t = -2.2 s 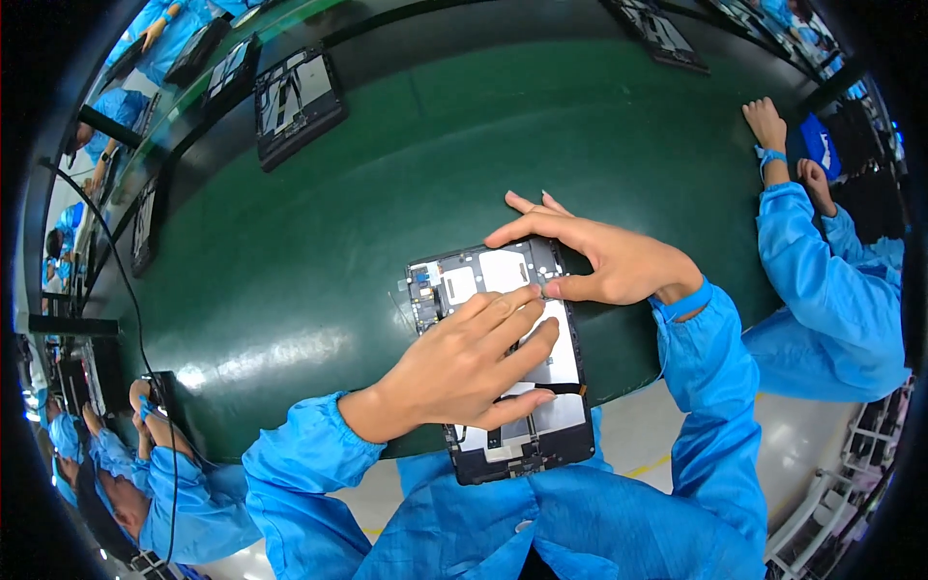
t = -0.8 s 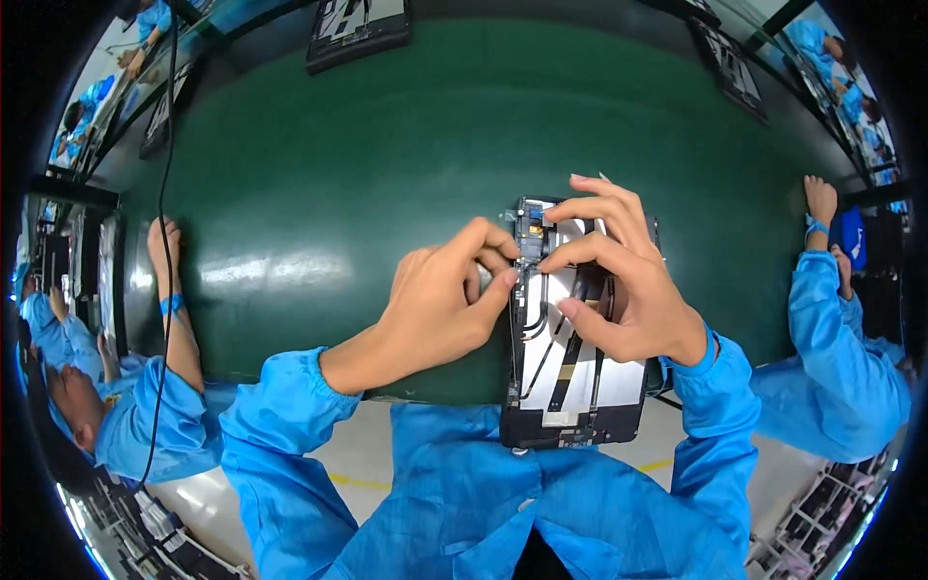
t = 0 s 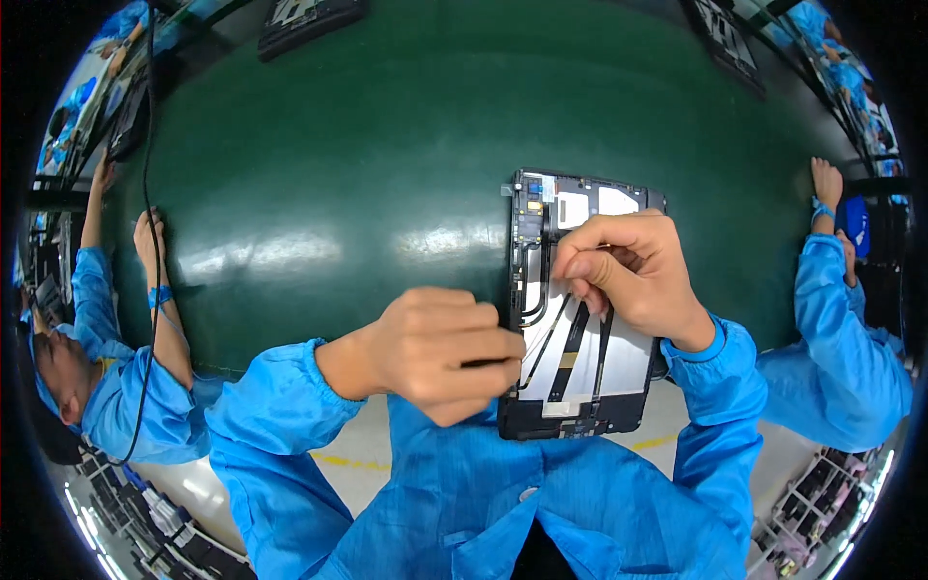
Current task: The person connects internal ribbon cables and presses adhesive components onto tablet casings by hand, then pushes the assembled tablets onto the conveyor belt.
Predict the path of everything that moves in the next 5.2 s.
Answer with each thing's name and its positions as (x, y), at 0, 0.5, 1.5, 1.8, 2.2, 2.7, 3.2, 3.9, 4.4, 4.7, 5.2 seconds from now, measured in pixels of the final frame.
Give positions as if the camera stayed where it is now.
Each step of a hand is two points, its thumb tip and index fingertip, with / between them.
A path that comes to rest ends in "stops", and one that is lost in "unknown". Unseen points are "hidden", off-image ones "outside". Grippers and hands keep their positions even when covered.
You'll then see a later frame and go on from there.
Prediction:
open black tablet casing with ribbon cables: (583, 307) (588, 306) (602, 300) (607, 295) (610, 290) (610, 285) (610, 282) (616, 289) stops
left hand: (485, 367)/(505, 365) (486, 386)/(498, 374) (479, 371)/(486, 360) (486, 348)/(503, 328) (493, 344)/(503, 329) (484, 340)/(506, 323) (489, 335)/(498, 320) (493, 319)/(511, 292) (487, 289)/(509, 264) (471, 275)/(508, 246) (482, 285)/(520, 246)
right hand: (562, 264)/(551, 271) (551, 255)/(537, 259) (538, 261)/(527, 257) (536, 258)/(526, 255) (538, 258)/(528, 255) (541, 267)/(532, 260) (542, 264)/(524, 251) (543, 266)/(521, 243) (545, 249)/(532, 229) (549, 237)/(536, 212) (547, 233)/(536, 212)

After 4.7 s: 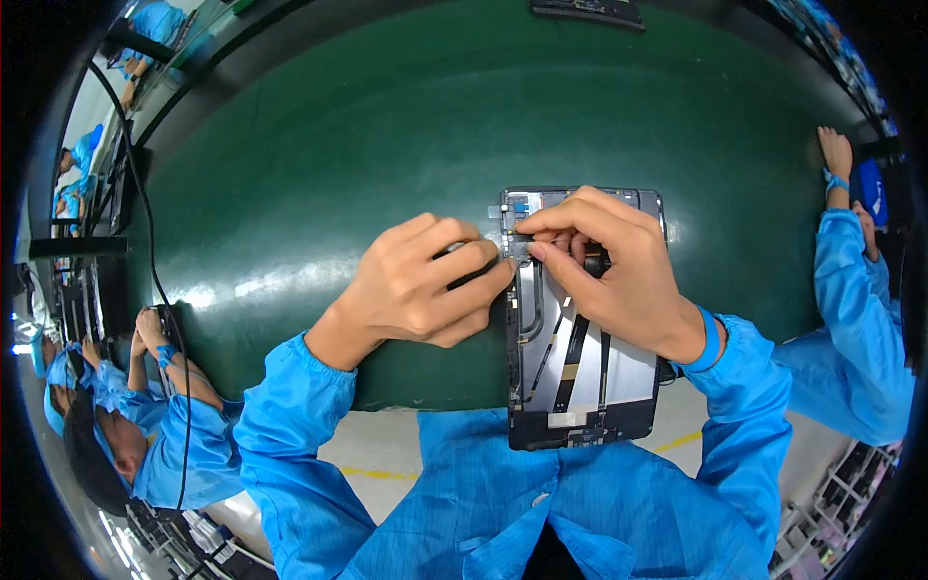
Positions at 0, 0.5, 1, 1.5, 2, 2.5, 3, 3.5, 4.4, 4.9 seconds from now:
open black tablet casing with ribbon cables: (583, 319) (579, 320) (621, 325) (563, 223) (335, 25) (291, 13) (270, 26) (190, 71) stops
open black tablet casing with ribbon cables: (586, 12) (586, 12) (586, 12) (586, 12) (586, 12) outside outside outside (549, 321) (540, 297)
left hand: (473, 296)/(503, 266) (483, 305)/(514, 264) (496, 340)/(531, 299) (518, 347)/(568, 280) (338, 78)/(303, 50) (326, 90)/(321, 53) (327, 87)/(328, 49) (372, 105)/(383, 70) (470, 238)/(500, 131) (484, 256)/(496, 152)
right hand: (542, 253)/(526, 231) (541, 249)/(526, 230) (599, 173)/(598, 149) (641, 112)/(648, 111) (581, 76)/(585, 54) (527, 50)/(519, 38) (543, 21)/outside (561, 77)/(560, 48) (582, 113)/(569, 84) (548, 179)/(531, 127)

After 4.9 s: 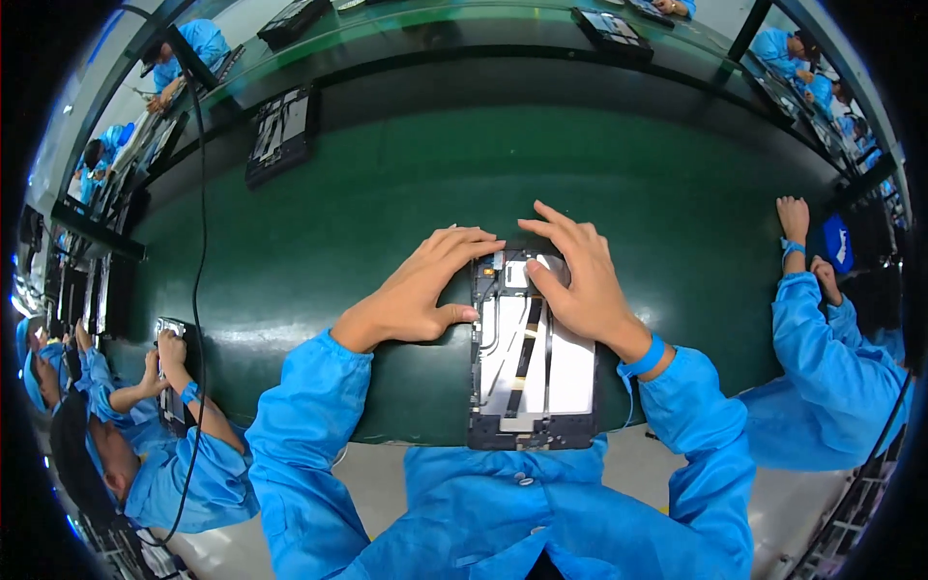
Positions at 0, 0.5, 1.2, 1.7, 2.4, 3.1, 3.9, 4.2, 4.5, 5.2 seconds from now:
open black tablet casing with ribbon cables: (532, 348) (503, 318) (488, 288) (494, 297) (506, 302) (525, 313) (521, 308) (518, 304) (520, 303) (528, 302)
left hand: (483, 329)/(498, 246) (473, 325)/(502, 256) (479, 327)/(509, 257) (480, 316)/(505, 257) (483, 317)/(504, 294) (491, 388)/(524, 370) (482, 350)/(508, 317) (467, 347)/(493, 323) (465, 347)/(489, 324) (469, 366)/(488, 319)
right hand: (537, 270)/(527, 228) (540, 274)/(544, 263) (537, 285)/(545, 279) (541, 296)/(548, 290) (543, 298)/(551, 291) (542, 301)/(552, 295) (544, 320)/(555, 313) (546, 320)/(557, 311) (552, 330)/(559, 321) (555, 336)/(552, 324)

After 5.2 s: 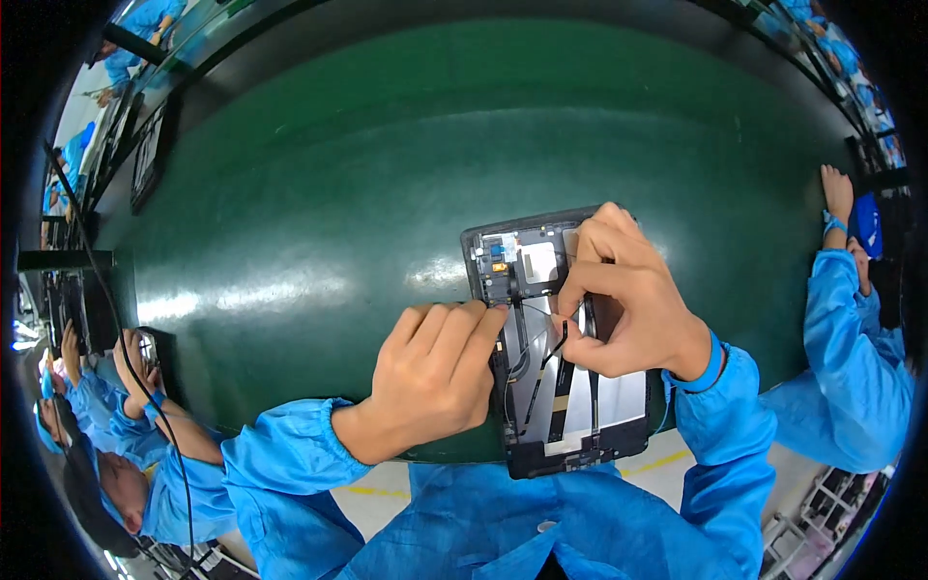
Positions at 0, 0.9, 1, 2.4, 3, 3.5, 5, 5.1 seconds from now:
left hand: (472, 365)/(493, 309) (542, 398)/(498, 313) (542, 389)/(498, 314) (587, 367)/(608, 331) (591, 371)/(604, 329) (591, 374)/(592, 338) (581, 358)/(580, 339) (582, 359)/(580, 339)
right hand: (580, 327)/(577, 315) (622, 286)/(650, 287) (627, 284)/(657, 287) (639, 284)/(658, 283) (637, 287)/(661, 283) (635, 289)/(662, 286) (620, 264)/(634, 256) (623, 263)/(637, 256)

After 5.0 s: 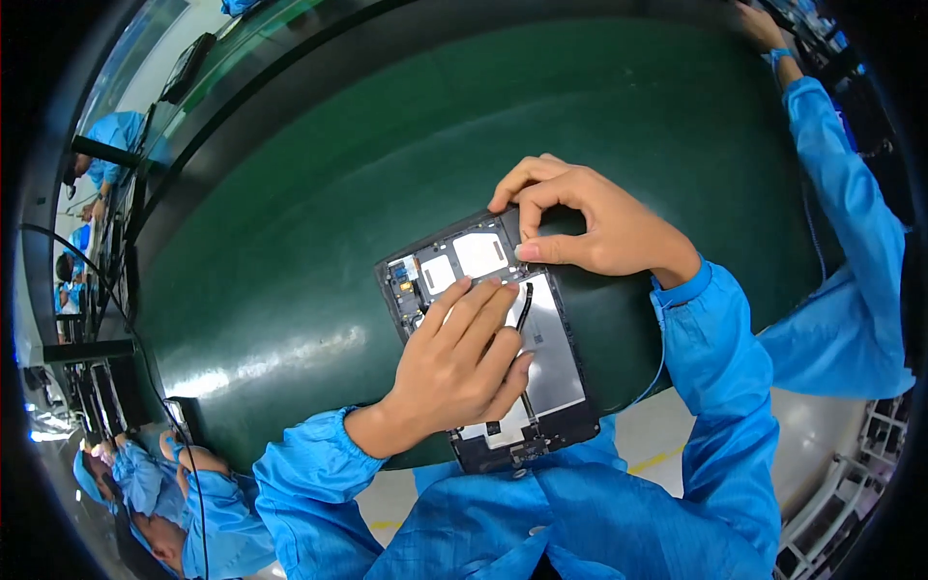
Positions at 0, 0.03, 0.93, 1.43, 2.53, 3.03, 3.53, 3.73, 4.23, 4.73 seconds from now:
right hand: (520, 258)/(536, 246) (521, 257)/(537, 245) (531, 273)/(552, 261) (527, 274)/(547, 265) (522, 258)/(513, 248) (514, 250)/(508, 241) (511, 247)/(501, 239) (529, 256)/(492, 240) (534, 265)/(477, 224) (544, 274)/(480, 221)

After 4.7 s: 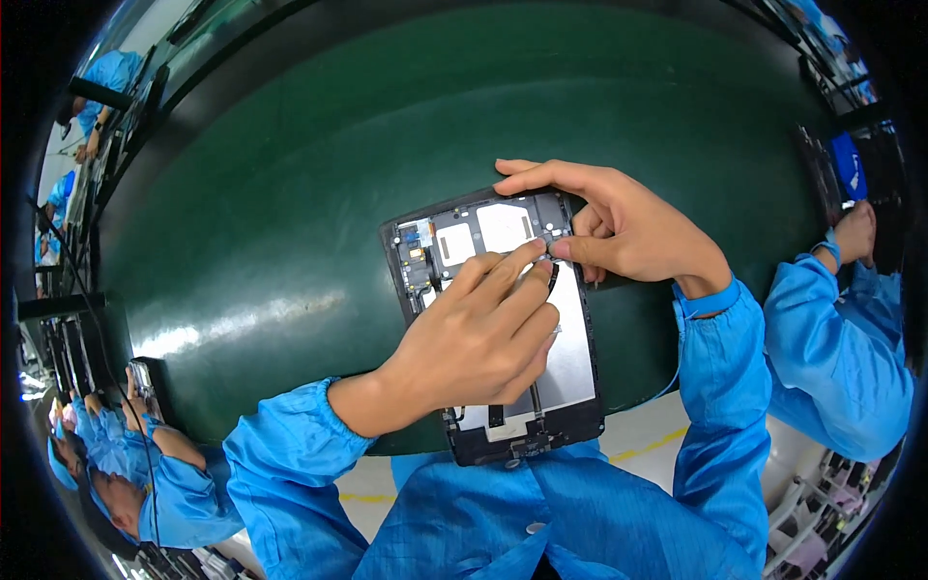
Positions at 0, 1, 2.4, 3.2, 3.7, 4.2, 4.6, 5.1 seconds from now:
left hand: (537, 336)/(529, 318) (522, 341)/(514, 312) (436, 436)/(439, 392) (449, 455)/(448, 402) (448, 435)/(440, 391) (444, 396)/(433, 352) (440, 389)/(429, 342) (441, 379)/(433, 343)
right hand: (565, 260)/(505, 193) (553, 249)/(519, 199) (481, 383)/(469, 376) (470, 366)/(458, 358) (469, 370)/(444, 379) (481, 342)/(445, 320) (490, 331)/(446, 310) (485, 314)/(444, 304)

